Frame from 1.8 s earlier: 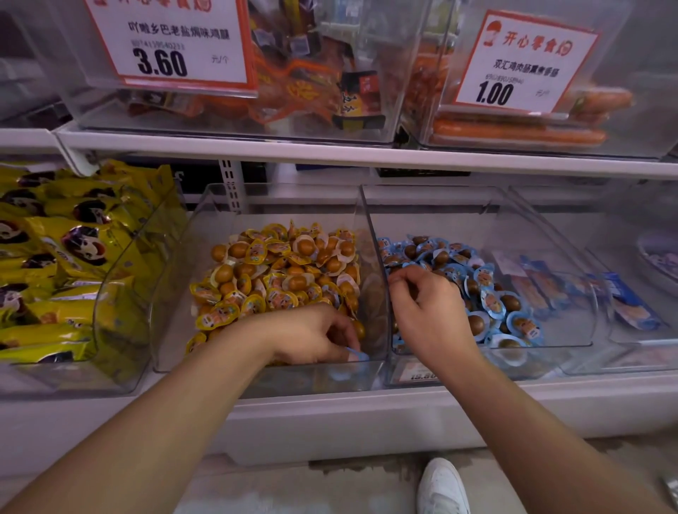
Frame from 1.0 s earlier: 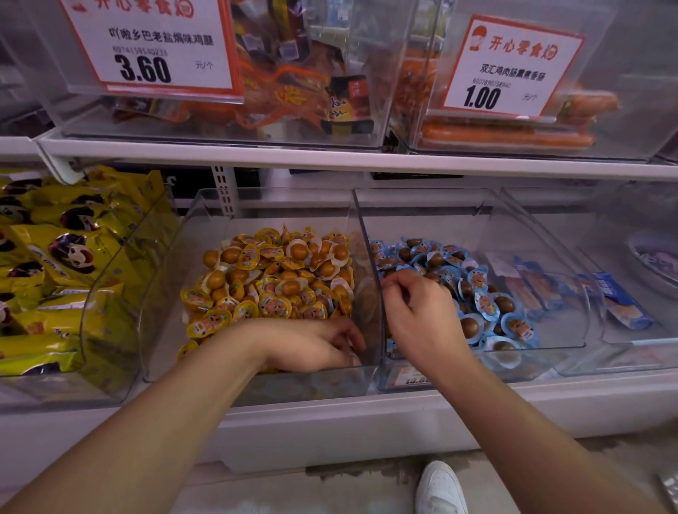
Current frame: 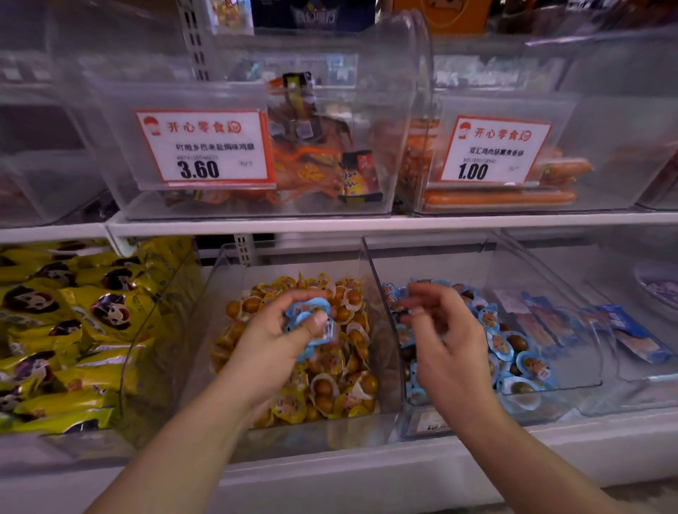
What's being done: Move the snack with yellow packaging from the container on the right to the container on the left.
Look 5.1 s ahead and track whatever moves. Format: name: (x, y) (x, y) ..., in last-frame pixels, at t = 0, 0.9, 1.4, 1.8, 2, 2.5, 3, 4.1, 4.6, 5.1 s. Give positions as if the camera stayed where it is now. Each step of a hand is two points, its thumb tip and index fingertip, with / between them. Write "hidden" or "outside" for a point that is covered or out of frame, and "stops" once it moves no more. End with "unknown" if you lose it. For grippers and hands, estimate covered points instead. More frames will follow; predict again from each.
small bunch of blue-wrapped egg snacks: (310, 322) (453, 302) hidden hidden hidden hidden hidden hidden hidden hidden
blue-wrapped egg snack: hidden hidden hidden hidden hidden hidden hidden (284, 338) (267, 335) (397, 287)
left hand: (323, 315)/(328, 298) (302, 341)/(326, 329) (231, 431)/(267, 411) (256, 422)/(276, 401) (220, 404)/(262, 383) (214, 429)/(255, 414) (215, 429)/(255, 413) (268, 341)/(281, 336) (281, 337)/(267, 315) (318, 352)/(318, 326)
right hand: (418, 305)/(407, 290) (456, 269)/(446, 278) (294, 412)/(308, 440) (280, 408)/(275, 415) (285, 409)/(270, 422) (269, 426)/(268, 429) (248, 391)/(252, 405) (275, 355)/(272, 305) (319, 312)/(317, 303) (392, 281)/(384, 280)

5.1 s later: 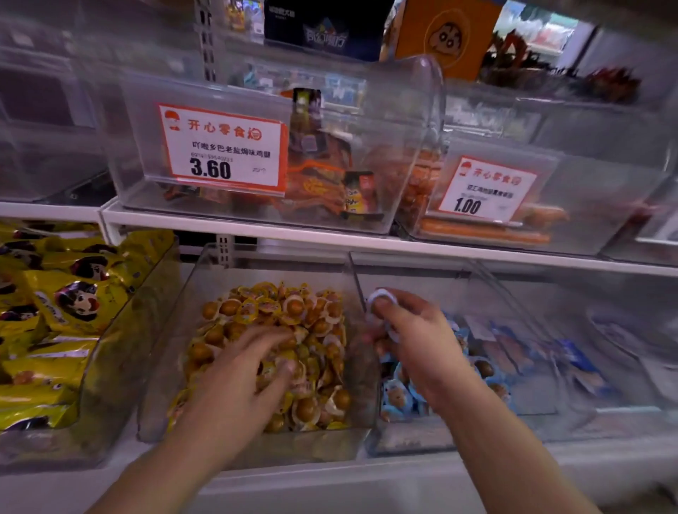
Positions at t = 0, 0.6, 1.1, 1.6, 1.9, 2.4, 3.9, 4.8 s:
handful of yellow-wrapped egg snacks: hidden hidden hidden hidden (278, 339) (272, 314) hidden hidden
left hand: (299, 362)/(300, 335) (265, 389)/(244, 393) (270, 388)/(262, 369) (296, 382)/(264, 331) (308, 375)/(278, 330) (249, 288)/(272, 293) (254, 326)/(260, 306) (305, 359)/(320, 345)
right hand: (378, 298)/(369, 296) (278, 382)/(258, 354) (304, 356)/(308, 349) (296, 342)/(299, 350) (286, 320)/(266, 341) (316, 292)/(296, 293) (304, 323)/(295, 326) (421, 300)/(407, 295)

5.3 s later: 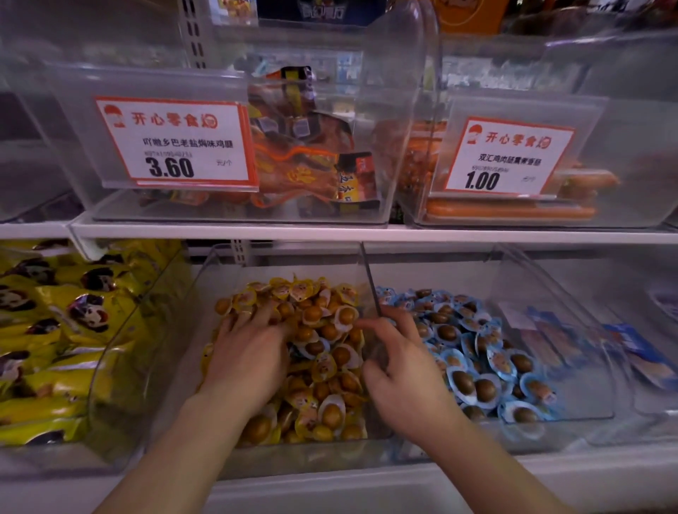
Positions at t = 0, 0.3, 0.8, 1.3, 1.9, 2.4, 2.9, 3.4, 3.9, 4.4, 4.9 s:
blue-wrapped egg snack: (311, 347) (311, 347) (311, 347) (315, 344) (199, 381) (186, 370) (175, 377) (221, 355) (244, 352) (330, 342) hidden
blue-wrapped egg snack: hidden hidden hidden hidden hidden hidden hidden (285, 342) (304, 334) hidden hidden
blue-wrapped egg snack: hidden hidden hidden hidden hidden hidden hidden hidden (269, 385) (241, 382) (269, 370)
left hand: (285, 347)/(297, 326) (309, 355)/(315, 339) (327, 353)/(324, 313) (323, 360)/(328, 339) (230, 376)/(228, 350) (216, 365)/(215, 341) (210, 371)/(206, 351) (237, 358)/(241, 340) (266, 352)/(261, 355) (338, 350)/(323, 285) (291, 366)/(288, 350)
right hand: (366, 354)/(351, 320) (367, 360)/(350, 327) (365, 359)/(351, 326) (363, 359)/(350, 326) (312, 352)/(290, 339) (278, 386)/(292, 359) (269, 338)/(268, 335) (281, 349)/(285, 331) (306, 324)/(300, 318) (321, 317)/(307, 306) (466, 290)/(471, 286)

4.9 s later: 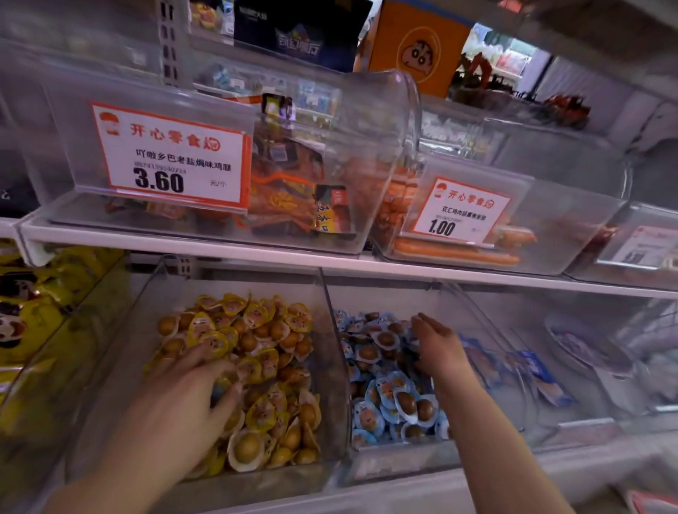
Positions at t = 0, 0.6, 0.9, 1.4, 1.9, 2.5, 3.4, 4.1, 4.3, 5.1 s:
blue-wrapped egg snack: (219, 392) (193, 398) (171, 380) (170, 378) (140, 365) (128, 367) (158, 360) (394, 307) hidden hidden
left hand: (243, 388)/(240, 371) (222, 404)/(208, 399) (183, 348)/(179, 355) (165, 339)/(183, 340) (131, 328)/(148, 329) (119, 327)/(136, 325) (160, 357)/(177, 335) (302, 382)/(309, 342) (301, 390)/(315, 385) (262, 420)/(223, 421)
right hand: (413, 317)/(416, 313) (240, 387)/(224, 367) (234, 391)/(236, 375) (211, 412)/(205, 400) (207, 336)/(187, 367) (200, 362)/(182, 348) (247, 388)/(243, 385) (390, 302)/(389, 301) (439, 341)/(425, 333) (329, 345)/(328, 318)

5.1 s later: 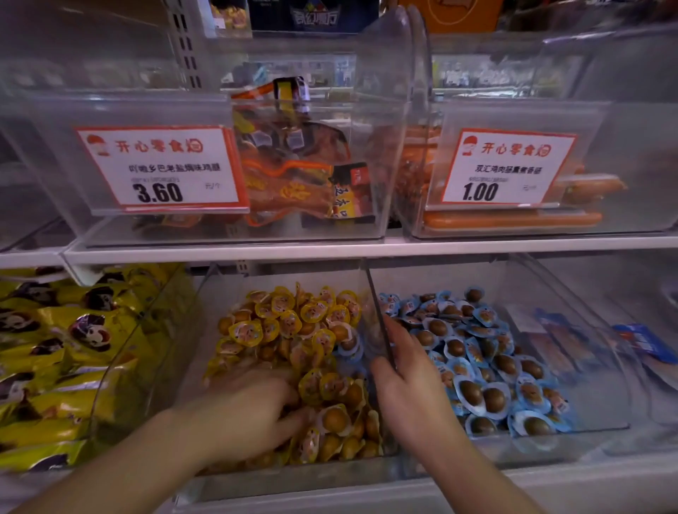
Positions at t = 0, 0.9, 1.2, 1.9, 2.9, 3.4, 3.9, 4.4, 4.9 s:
blue-wrapped egg snack: hidden hidden hidden (336, 334) (391, 342) hidden hidden hidden hidden
blue-wrapped egg snack: hidden hidden hidden (333, 372) hidden hidden (329, 333) (423, 339) (433, 342)
blue-wrapped egg snack: hidden hidden hidden hidden hidden (352, 376) (352, 376) (359, 365) (338, 323)
left hand: (314, 411)/(280, 410) (341, 361)/(324, 351) (362, 359)/(344, 321) (349, 342)/(358, 340) (387, 377)/(370, 310) (342, 402)/(335, 377) (311, 334)/(321, 320) (369, 373)/(359, 363) (347, 316)/(342, 316)
right hand: (372, 335)/(371, 306) (370, 333)/(371, 306) (372, 338)/(370, 309) (374, 342)/(368, 312) (383, 328)/(372, 317) (429, 335)/(413, 330) (376, 339)/(371, 318) (430, 320)/(418, 316) (443, 333)/(432, 323)

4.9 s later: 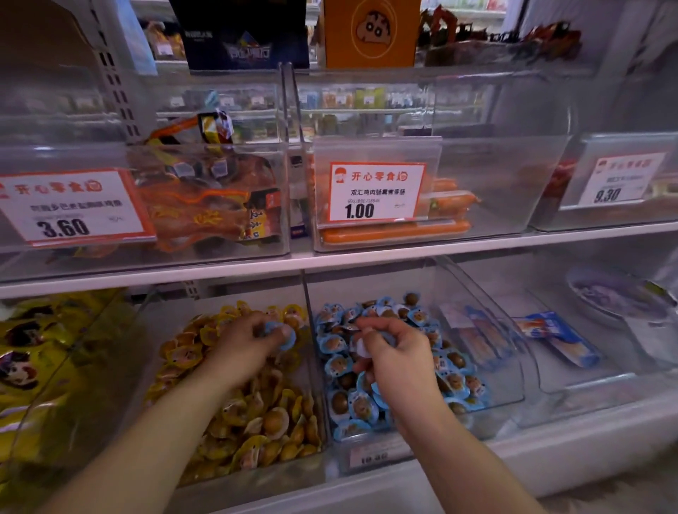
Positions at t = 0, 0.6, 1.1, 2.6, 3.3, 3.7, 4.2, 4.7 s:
blue-wrapped egg snack: (362, 344) (394, 356) hidden hidden hidden hidden hidden hidden
blue-wrapped egg snack: (279, 336) (377, 361) hidden hidden hidden hidden hidden hidden
handful of yellow and blue egg snacks: hidden hidden hidden (199, 364) (189, 371) (189, 372) (212, 392) (221, 392)
left hand: (287, 329)/(283, 330) (400, 370)/(386, 296) (157, 398)/(176, 388) (189, 399)/(183, 353) (186, 390)/(158, 349) (200, 405)/(188, 351) (199, 423)/(216, 360) (213, 407)/(222, 370)
right hand: (367, 335)/(356, 327) (386, 311)/(355, 317) (394, 325)/(389, 319) (260, 324)/(274, 317) (230, 335)/(233, 359) (238, 341)/(233, 352) (255, 370)/(243, 370) (261, 355)/(250, 359)

